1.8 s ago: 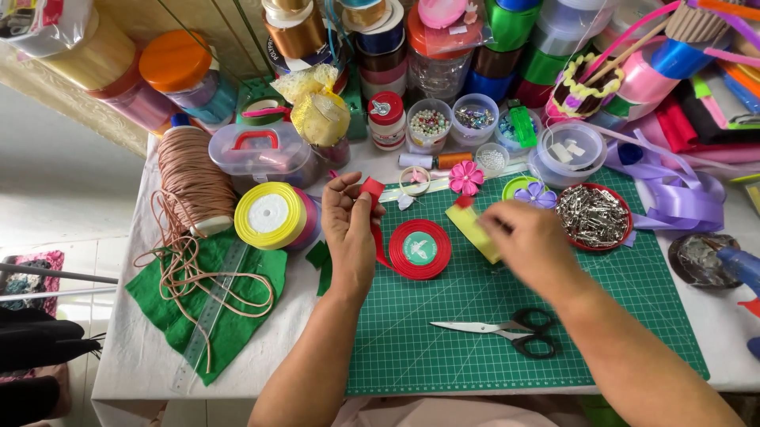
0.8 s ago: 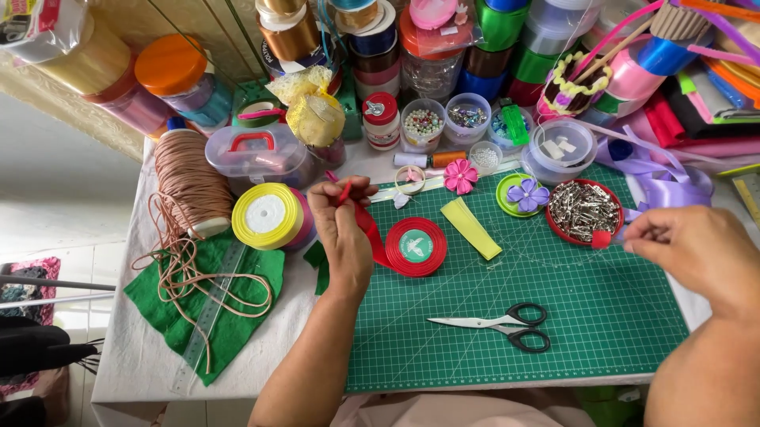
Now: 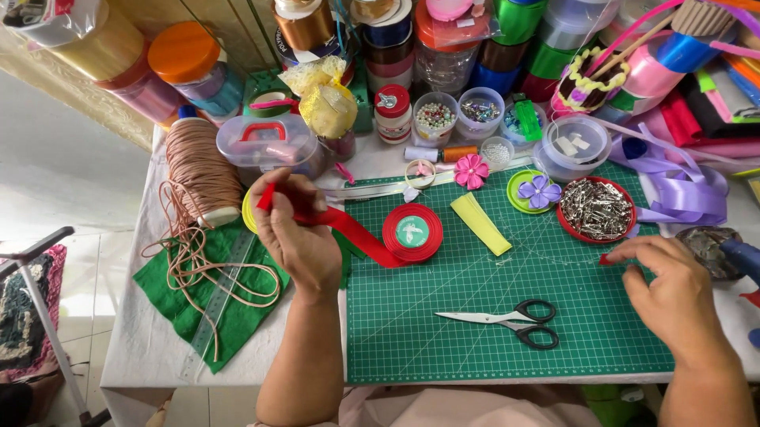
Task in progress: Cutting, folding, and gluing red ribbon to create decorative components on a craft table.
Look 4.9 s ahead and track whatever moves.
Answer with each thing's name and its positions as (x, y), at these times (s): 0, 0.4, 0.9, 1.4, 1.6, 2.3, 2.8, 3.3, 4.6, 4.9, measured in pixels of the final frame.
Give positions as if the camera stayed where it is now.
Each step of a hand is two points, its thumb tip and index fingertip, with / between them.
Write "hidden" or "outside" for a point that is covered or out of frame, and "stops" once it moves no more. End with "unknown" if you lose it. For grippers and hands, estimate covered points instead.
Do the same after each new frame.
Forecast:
small red ribbon scrap: (606, 260) (606, 260) (611, 259) (633, 274) (631, 265) (609, 271) (615, 275) hidden (622, 273) (622, 273)
yellow ribbon strip: (481, 224) (481, 224) (481, 224) (481, 224) (481, 224) (481, 224) (481, 224) (481, 224) (471, 206) (475, 212)
red ribbon strip: (275, 199) (268, 208) (278, 204) (303, 195) (319, 199) (326, 193) (324, 196) (341, 183) (310, 179) (283, 187)
left hand: (277, 197)/(286, 178) (280, 202)/(279, 191) (293, 197)/(289, 187) (284, 199)/(303, 174) (303, 193)/(308, 178) (315, 191)/(314, 180) (310, 192)/(311, 184) (333, 188)/(332, 185) (298, 175)/(323, 165) (208, 217)/(261, 158)
right hand: (638, 272)/(611, 262) (622, 277)/(609, 262) (603, 299)/(610, 261) (642, 280)/(645, 257) (632, 277)/(638, 282) (629, 276)/(638, 256) (628, 272)/(647, 257) (604, 255)/(608, 233) (483, 214)/(486, 223) (473, 204)/(474, 206)

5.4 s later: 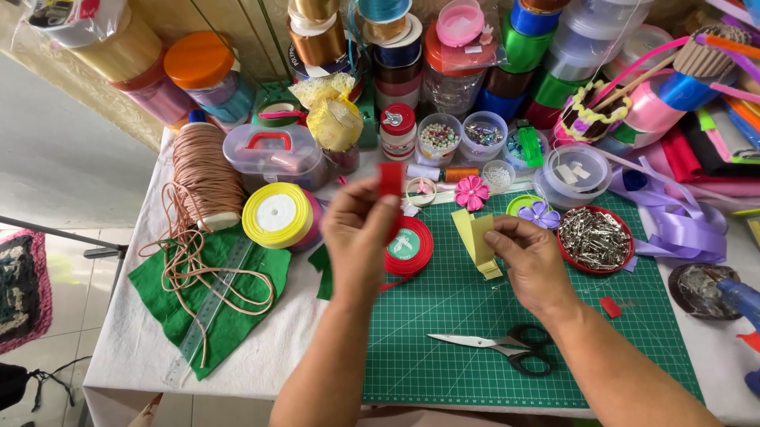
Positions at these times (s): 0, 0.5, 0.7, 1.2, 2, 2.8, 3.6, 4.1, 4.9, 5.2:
yellow ribbon strip: (482, 240) (501, 249) (499, 247) (503, 255) (512, 251) (550, 233) (548, 233) (550, 231) (544, 239) (546, 242)
red ribbon strip: (391, 183) (483, 247) (481, 245) hidden hidden (535, 236) hidden hidden hidden hidden
left hand: (390, 202)/(375, 180) (488, 244)/(487, 229) (485, 242)/(488, 231) (500, 244)/(496, 237) (511, 266)/(507, 239) (511, 294)/(509, 242) (519, 273)/(509, 264) (515, 269)/(511, 263) (520, 270)/(519, 249) (516, 260)/(546, 224)
right hand: (485, 232)/(484, 226) (495, 234)/(501, 239) (495, 233)/(502, 240) (504, 229)/(503, 225) (521, 221)/(519, 219) (582, 204)/(579, 206) (587, 207)/(584, 209) (590, 205)/(587, 208) (566, 219)/(563, 223) (572, 214)/(566, 217)

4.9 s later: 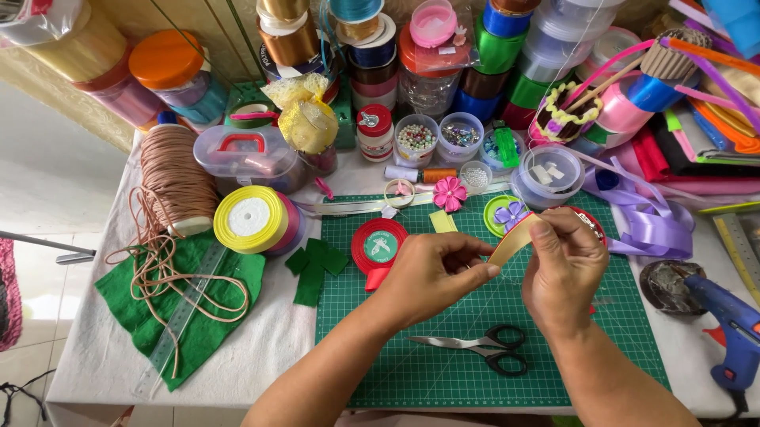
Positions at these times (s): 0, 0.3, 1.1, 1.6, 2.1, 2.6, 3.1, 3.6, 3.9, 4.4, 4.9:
yellow ribbon strip: (513, 241) (510, 243) (486, 233) (475, 240) (475, 252) (477, 255) (482, 255) stops
black-handled scissors: (476, 345) (476, 345) (476, 345) (486, 353) (492, 362) (501, 364) (492, 358) stops
left hand: (493, 272)/(493, 250) (490, 261)/(518, 225) (463, 262)/(492, 253) (443, 262)/(480, 262) (445, 270)/(476, 277) (448, 274)/(480, 279) (448, 279)/(483, 284) stops
right hand: (539, 220)/(537, 223) (545, 215)/(540, 217) (511, 272)/(508, 259) (519, 372)/(517, 354) (528, 391)/(525, 370) (513, 413)/(513, 399) (499, 395)/(502, 389) stops

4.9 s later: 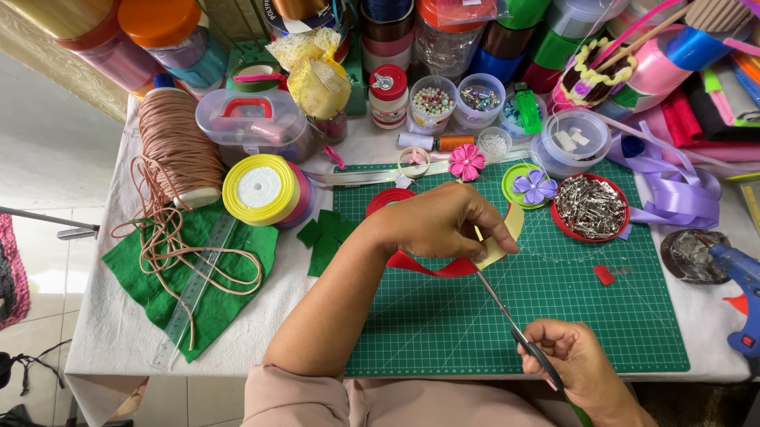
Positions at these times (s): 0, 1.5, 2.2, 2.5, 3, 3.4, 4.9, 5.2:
red ribbon roll: (384, 200) (384, 200) (384, 200) (384, 200) (384, 200) (384, 200) (397, 219) (397, 218)
yellow ribbon strip: (513, 225) (513, 228) (514, 228) (514, 228) (514, 228) (505, 210) (466, 235) (466, 235)
black-handled scissors: (514, 326) (515, 326) (515, 326) (514, 325) (514, 326) (518, 309) (524, 293) (524, 293)
red ribbon strip: hidden hidden hidden hidden hidden hidden (463, 188) (483, 180)
left hand: (477, 250)/(513, 253) (480, 253)/(515, 255) (480, 254)/(516, 257) (481, 252)/(515, 257) (482, 253)/(515, 258) (476, 229)/(514, 224) (376, 264)/(380, 243) (376, 264)/(374, 245)
right hand: (519, 363)/(521, 355) (523, 362)/(529, 360) (524, 354)/(528, 359) (521, 359)/(526, 359) (526, 353)/(526, 359) (533, 347)/(533, 335) (474, 195)/(474, 189) (489, 186)/(490, 177)

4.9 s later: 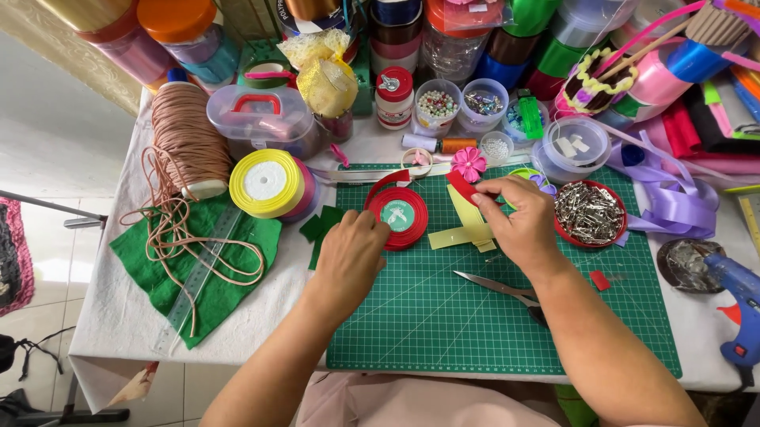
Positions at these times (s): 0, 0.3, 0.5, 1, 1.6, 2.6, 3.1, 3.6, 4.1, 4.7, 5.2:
red ribbon roll: (398, 217) (398, 216) (397, 216) (397, 197) (406, 223) (387, 207) stops
red ribbon strip: (463, 189) (483, 182) (501, 177) (440, 237) (512, 194) (467, 184) (480, 204) (473, 210) (474, 210) (473, 211) (458, 199)
left hand: (375, 260)/(380, 240) (375, 260)/(374, 242) (351, 257)/(345, 250) (467, 240)/(466, 223) (408, 250)/(413, 178) (476, 199)/(467, 191) (480, 210)/(473, 203) (470, 198)/(461, 190) (468, 197)/(465, 191) (469, 198)/(466, 193) (443, 179)/(441, 178)
right hand: (474, 196)/(474, 190) (488, 188)/(490, 179) (507, 180)/(505, 176) (452, 256)/(454, 252) (550, 221)/(548, 222) (485, 209)/(484, 206) (482, 211)/(490, 198) (472, 213)/(472, 213) (472, 217)/(476, 218) (474, 216)/(478, 219) (469, 219)/(469, 219)

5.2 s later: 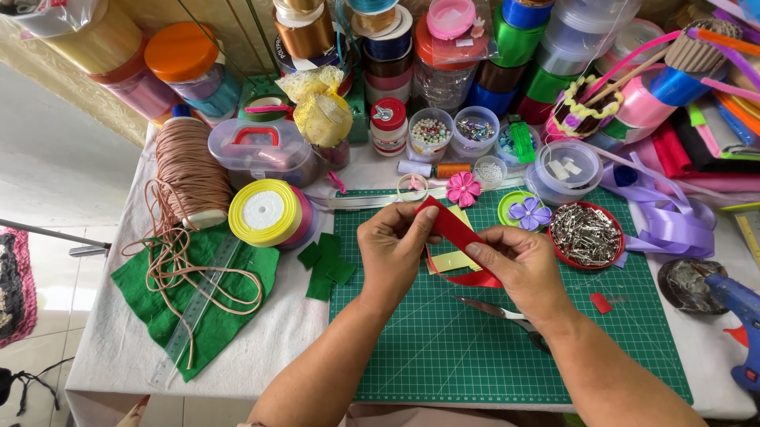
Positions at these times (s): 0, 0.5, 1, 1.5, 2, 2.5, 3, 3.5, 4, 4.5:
black-handled scissors: (512, 316) (512, 316) (512, 316) (512, 316) (528, 336) (519, 346) (485, 308) stops
red ribbon strip: (452, 228) (450, 226) (458, 272) (464, 244) (466, 234) (463, 241) (465, 253) stops
left hand: (437, 209)/(435, 207) (428, 207)/(428, 204) (449, 277)/(449, 266) (445, 252)/(440, 256) (445, 243)/(445, 248) (448, 245)/(443, 251) (458, 253)/(452, 259) stops
right hand: (464, 247)/(465, 247) (472, 243)/(471, 245) (451, 277)/(453, 280) (538, 304)/(544, 282) (560, 364)/(567, 346) (532, 370)/(521, 360) (503, 353)/(485, 347) (497, 348)/(486, 344) (490, 347)/(490, 348) (490, 346)/(492, 352)

